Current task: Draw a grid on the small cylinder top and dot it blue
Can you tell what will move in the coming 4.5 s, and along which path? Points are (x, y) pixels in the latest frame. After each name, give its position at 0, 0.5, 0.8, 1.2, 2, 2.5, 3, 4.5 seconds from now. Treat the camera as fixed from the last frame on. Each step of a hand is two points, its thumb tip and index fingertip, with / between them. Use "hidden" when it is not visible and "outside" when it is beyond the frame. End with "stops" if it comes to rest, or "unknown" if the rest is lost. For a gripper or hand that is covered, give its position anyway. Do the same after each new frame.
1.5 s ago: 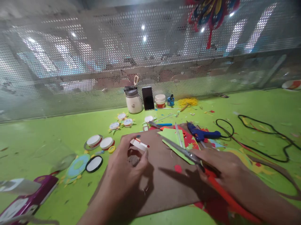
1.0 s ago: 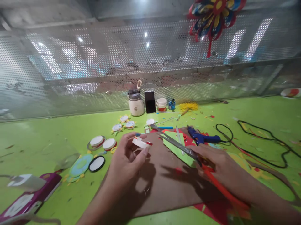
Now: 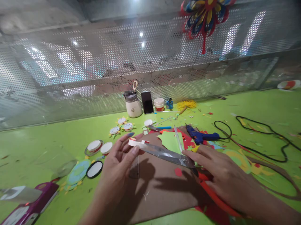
large red-handled scissors: (192, 164) (191, 164) (192, 164) (192, 165) (193, 169) (195, 169) stops
small white and red paper cylinder: (138, 143) (141, 144) (140, 143) (142, 144) (142, 145) (142, 145) (142, 145) (144, 147)
left hand: (139, 143)/(131, 135) (143, 144)/(136, 138) (145, 146)/(137, 137) (147, 144)/(142, 139) (147, 145)/(146, 141) (144, 145)/(143, 140) (144, 147)/(142, 140) (150, 148)/(144, 140)
right hand: (207, 168)/(184, 157) (204, 171)/(183, 156) (203, 169)/(185, 156) (205, 169)/(185, 157) (210, 175)/(185, 161) (207, 177)/(183, 162) (207, 176)/(185, 164) (208, 175)/(186, 164)

